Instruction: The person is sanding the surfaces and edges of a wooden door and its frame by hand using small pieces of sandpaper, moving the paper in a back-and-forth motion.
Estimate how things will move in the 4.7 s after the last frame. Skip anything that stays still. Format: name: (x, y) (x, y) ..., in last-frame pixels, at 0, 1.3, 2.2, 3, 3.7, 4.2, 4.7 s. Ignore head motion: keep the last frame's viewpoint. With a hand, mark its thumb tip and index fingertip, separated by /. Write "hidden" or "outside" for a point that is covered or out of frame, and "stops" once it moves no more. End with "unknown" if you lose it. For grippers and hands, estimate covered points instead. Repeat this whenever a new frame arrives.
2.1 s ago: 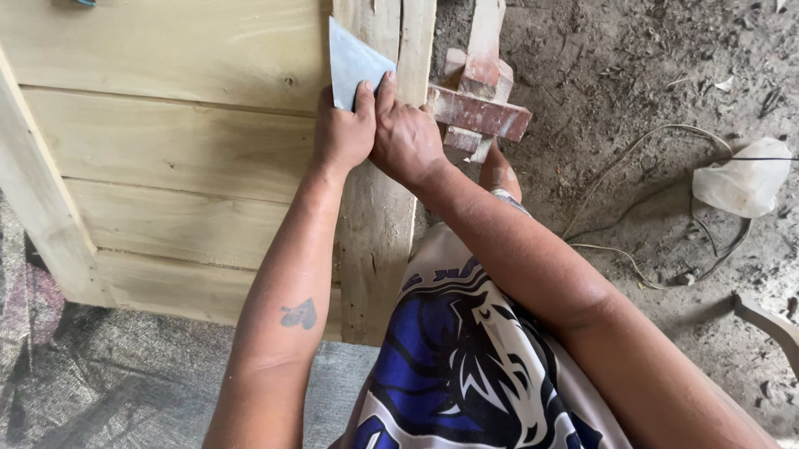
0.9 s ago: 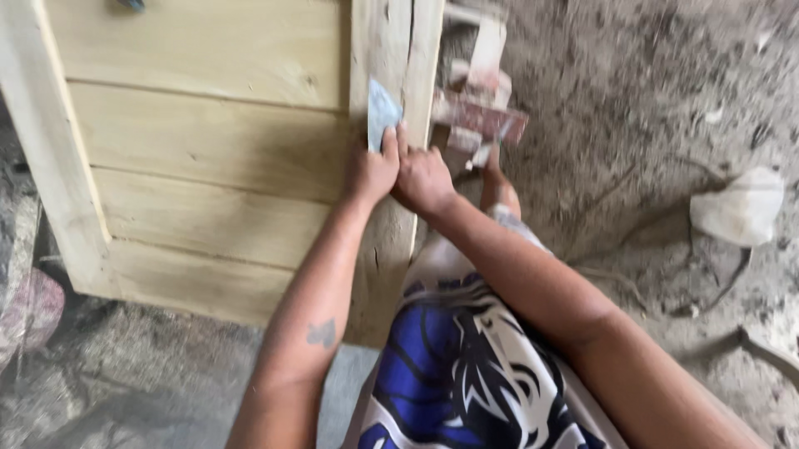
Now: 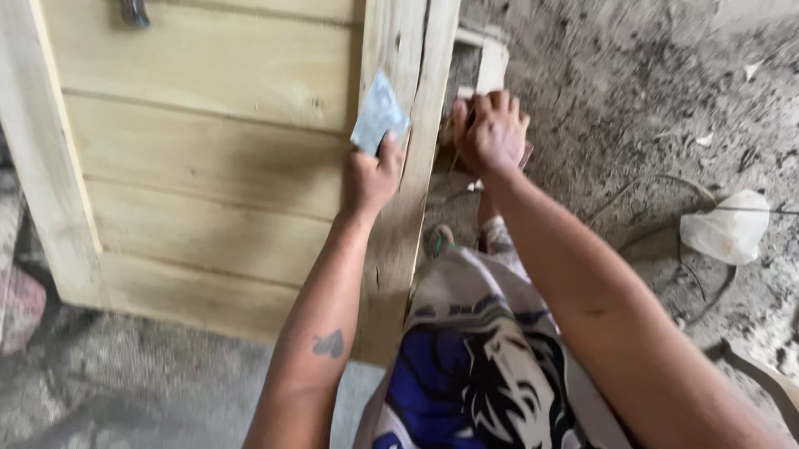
small gray metal scraper plate: (378, 115) (390, 130) (435, 136) (432, 149) (440, 148) (454, 106) (462, 117)
left hand: (393, 128)/(398, 141) (397, 142)/(399, 139) (420, 152)/(411, 126) (421, 166)/(412, 135) (424, 152)/(407, 122) (442, 139)/(421, 112) (418, 138)/(439, 147)
right hand: (458, 104)/(474, 99) (457, 96)/(474, 88) (459, 96)/(475, 88) (416, 144)/(416, 155) (440, 148)/(444, 159) (443, 116)/(454, 118) (467, 107)/(471, 116)

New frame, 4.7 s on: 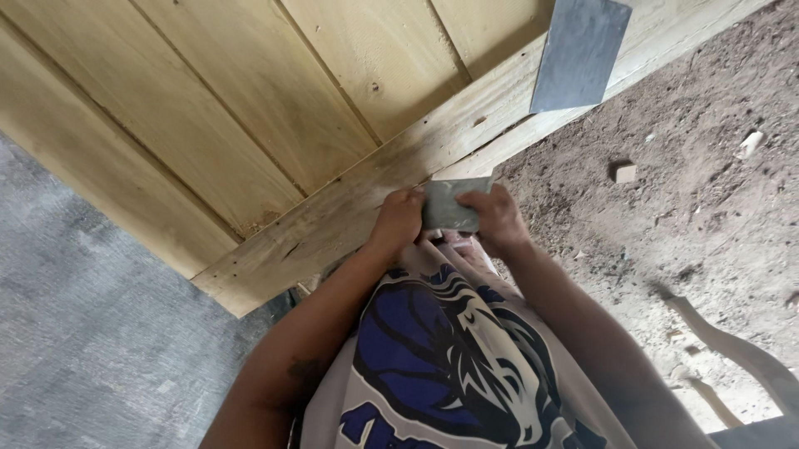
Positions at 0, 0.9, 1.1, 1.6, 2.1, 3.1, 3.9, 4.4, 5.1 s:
small gray metal scraper plate: (454, 205) (465, 200) (465, 201) (437, 183) (495, 265) (503, 125) (484, 143) (478, 121) (504, 166)
left hand: (417, 193)/(423, 208) (426, 188)/(437, 197) (426, 188)/(439, 197) (416, 173)/(431, 183) (461, 237)/(468, 238) (432, 248)/(442, 243) (451, 306)/(453, 301) (425, 274)/(425, 267) (470, 176)/(443, 163)
right hand: (463, 200)/(459, 206) (470, 193)/(478, 212) (468, 193)/(473, 210) (441, 197)/(446, 183) (471, 281)/(488, 254) (501, 136)/(493, 127) (487, 152)/(473, 149) (477, 126)/(467, 125) (506, 165)/(484, 166)

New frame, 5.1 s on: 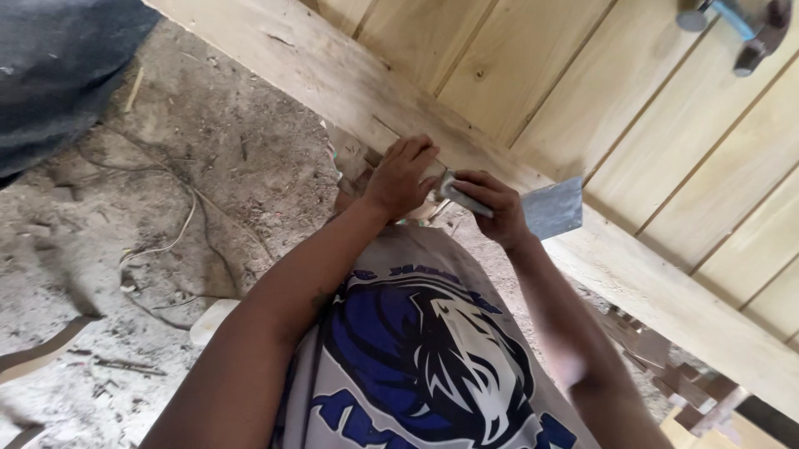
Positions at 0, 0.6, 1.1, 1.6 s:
small gray metal scraper plate: (464, 196) (449, 201) (426, 203) (423, 194)
left hand: (434, 179)/(436, 150) (430, 178)/(429, 158) (423, 186)/(417, 190) (411, 182)/(396, 192)
right hand: (464, 198)/(458, 180) (450, 207)/(443, 182) (444, 203)/(426, 179) (436, 206)/(424, 180)

